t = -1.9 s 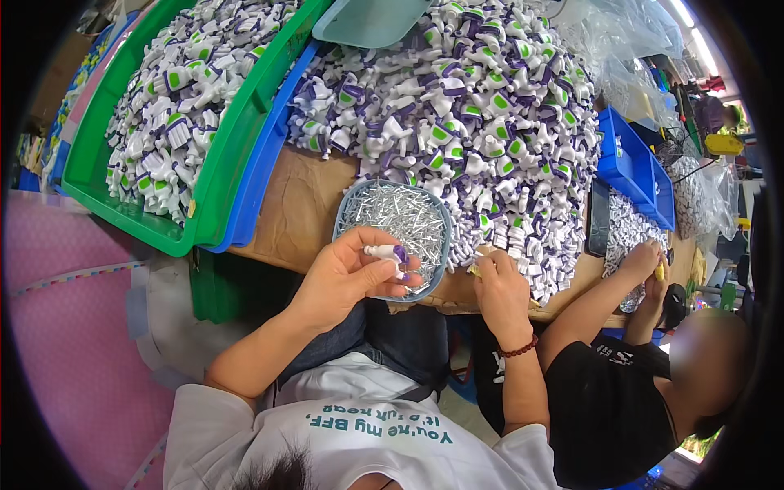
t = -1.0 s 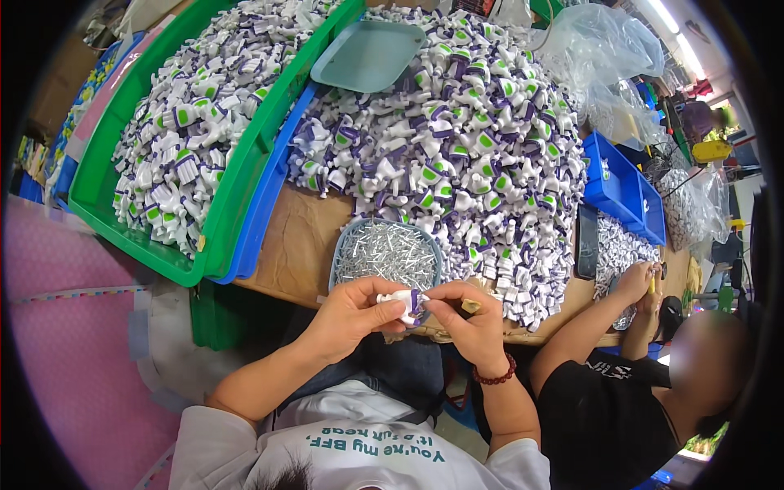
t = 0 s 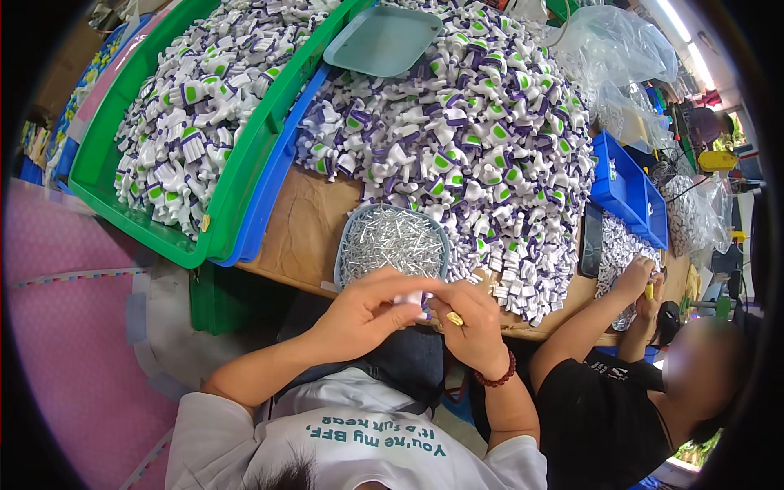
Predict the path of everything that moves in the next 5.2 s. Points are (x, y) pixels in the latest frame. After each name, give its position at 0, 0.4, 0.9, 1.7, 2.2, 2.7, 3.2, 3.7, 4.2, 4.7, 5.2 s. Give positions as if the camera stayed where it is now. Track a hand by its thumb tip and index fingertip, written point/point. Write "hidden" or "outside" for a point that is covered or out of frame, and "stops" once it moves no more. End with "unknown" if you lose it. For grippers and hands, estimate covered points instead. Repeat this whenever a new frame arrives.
yellow-handled hand tool: (454, 318) (446, 329) (436, 335) (516, 260) (490, 281) (479, 283) (478, 282) (471, 287) (466, 290) (426, 281) (418, 327)
white and purple toy body: (413, 301) (411, 302) (404, 305) (404, 288) (404, 286) (402, 284) (401, 283) (400, 286) (400, 290) (389, 280) (407, 298)
small white toy leg piece: hidden hidden hidden hidden (445, 265) (433, 273) (432, 272) (423, 282) hidden hidden hidden
left hand: (412, 314)/(426, 292) (407, 328)/(422, 313) (405, 311)/(416, 301) (399, 289)/(409, 279) (395, 283)/(407, 277) (393, 281)/(405, 275) (392, 281)/(402, 274) (398, 289)/(402, 275) (403, 301)/(401, 287) (383, 274)/(397, 287) (407, 285)/(409, 308)
right hand: (440, 307)/(433, 293) (438, 319)/(428, 301) (434, 322)/(424, 299) (511, 265)/(513, 253) (446, 274)/(449, 259) (432, 284)/(437, 269) (433, 283)/(437, 270) (425, 293)/(424, 282) (425, 291)/(427, 283) (438, 304)/(433, 262) (405, 342)/(413, 265)

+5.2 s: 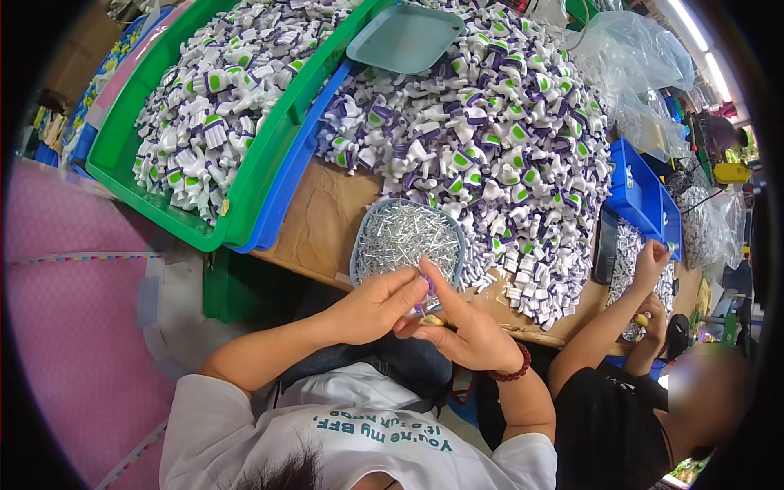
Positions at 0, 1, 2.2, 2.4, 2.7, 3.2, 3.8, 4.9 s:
yellow-handled hand tool: (431, 321) (431, 304) (444, 281) (450, 284) (459, 291) (483, 304) (481, 296) (483, 294)
white and purple toy body: hidden hidden hidden hidden (396, 208) (415, 298) (421, 278) (400, 264)
left hand: (423, 279)/(423, 303) (403, 277)/(406, 302) (381, 131)/(388, 113) (381, 124)/(383, 111) (400, 215)/(405, 206) (434, 309)/(439, 299) (422, 288)/(433, 270) (405, 275)/(413, 260)
right hand: (417, 336)/(430, 259) (414, 321)/(415, 263) (449, 285)/(445, 276) (445, 288)/(445, 279) (454, 293)/(452, 282) (454, 304)/(456, 300) (447, 292)/(447, 284) (482, 293)/(483, 285)

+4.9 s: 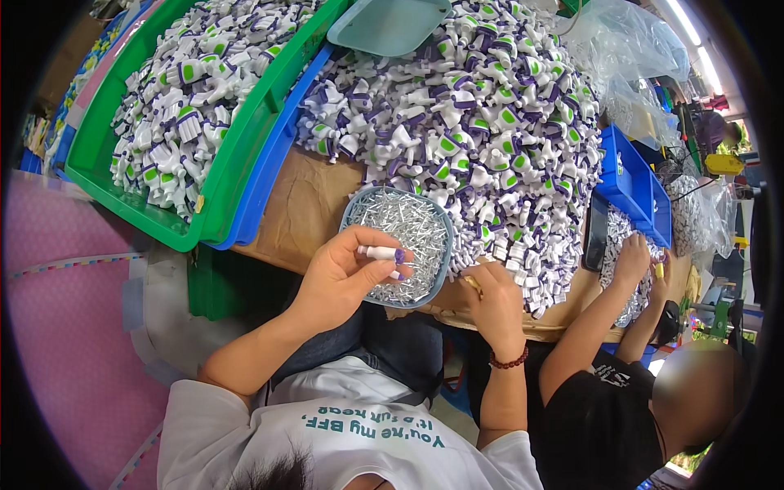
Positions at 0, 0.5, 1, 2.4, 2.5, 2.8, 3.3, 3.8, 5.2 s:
yellow-handled hand tool: (472, 283) (489, 281) (498, 284) (479, 318) (479, 317) (515, 266) (513, 260) (502, 268) (478, 284)
white and purple toy body: (385, 256) (400, 272) (415, 284) (413, 281) (413, 282) (416, 292) (413, 287) (404, 275) (404, 281)
small white toy leg piece: hidden hidden (441, 275) hidden hidden (438, 302) (436, 297) (431, 284) hidden
small white toy leg piece: hidden hidden hidden hidden hidden hidden hidden (455, 253) (430, 273)
left hand: (389, 267)/(397, 251) (401, 276)/(411, 264) (411, 286)/(422, 274) (402, 277)/(417, 273) (403, 279)/(418, 273) (415, 291)/(425, 280) (407, 288)/(419, 278) (399, 273)/(412, 264) (411, 293)/(410, 273)
right hand: (470, 282)/(471, 274) (470, 284)/(470, 265) (449, 279)/(449, 270) (434, 301)/(438, 292) (435, 302)/(438, 294) (509, 268)/(511, 258) (508, 261)/(513, 255) (457, 265)/(463, 249) (432, 285)/(435, 276)

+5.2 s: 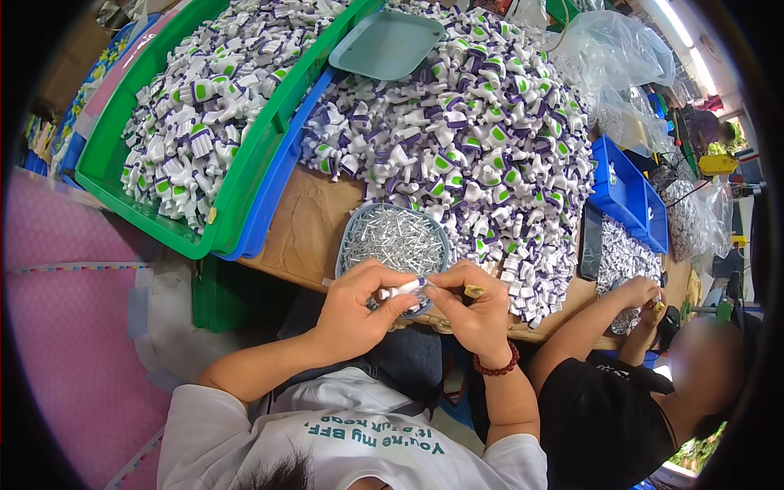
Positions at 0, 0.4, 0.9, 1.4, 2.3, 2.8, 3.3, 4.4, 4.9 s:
yellow-handled hand tool: (473, 292) (452, 275) (414, 314) (405, 323) (415, 291) (405, 305) (396, 297) (453, 280) (455, 282)
white and purple toy body: (403, 290) (403, 282) (403, 288) (398, 310) (389, 282) (396, 293) (387, 287) hidden hidden
left hand: (410, 301)/(408, 282) (404, 289)/(404, 288) (401, 277)/(413, 296) (399, 308)/(404, 315) (381, 255)/(402, 295) (393, 279)/(402, 310) (387, 278)/(395, 297) (336, 168)/(339, 152) (348, 166)/(354, 150)
right hand: (430, 294)/(432, 285) (441, 288)/(438, 253) (409, 329)/(407, 272) (405, 335)/(396, 298) (413, 304)/(401, 267) (403, 316)/(392, 274) (395, 309)/(382, 274) (448, 292)/(446, 277) (446, 289)/(447, 277)

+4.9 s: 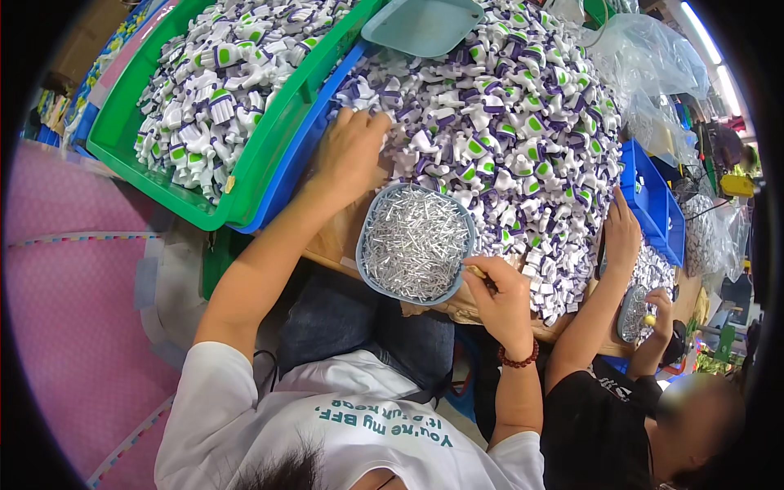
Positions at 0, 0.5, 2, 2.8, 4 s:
yellow-handled hand tool: (478, 272) (466, 270) (510, 291) (495, 281) (504, 299)
white and purple toy body: hidden (374, 214) (415, 261) (418, 267) (436, 282)
left hand: (376, 142)/(384, 127) (377, 236)/(379, 202) (420, 270)/(428, 255) (420, 273)/(427, 260) (432, 278)/(442, 279)
right hand: (468, 279)/(470, 266) (459, 283)/(450, 271) (486, 279)/(490, 272) (500, 285)/(497, 265) (457, 291)/(459, 278)

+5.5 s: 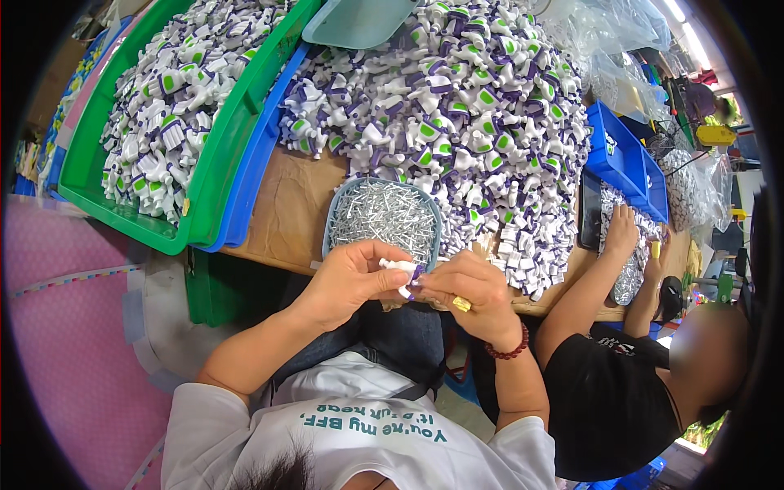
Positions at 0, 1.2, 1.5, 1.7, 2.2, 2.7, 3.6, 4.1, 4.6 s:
yellow-handled hand tool: (461, 304) (490, 256) (484, 260) (484, 264) (472, 274) (460, 271) (413, 299) (404, 299) (442, 257)
white and purple toy body: (403, 274) (400, 265) (398, 262) (398, 262) (396, 264) (391, 263) (402, 267) (399, 286) (174, 59)
left hand: (403, 275)/(408, 263) (396, 262)/(404, 255) (393, 259)/(401, 252) (391, 258)/(401, 251) (395, 264)/(398, 255) (401, 277)/(399, 258) (399, 261)/(407, 282) (395, 283)/(401, 289) (167, 97)/(227, 62)
right hand: (433, 293)/(433, 279) (447, 252)/(453, 232) (434, 256)/(437, 234) (432, 259)/(436, 240) (425, 272)/(424, 260) (417, 267)/(417, 256) (404, 315)/(400, 245) (399, 312)/(387, 266) (416, 276)/(406, 241)

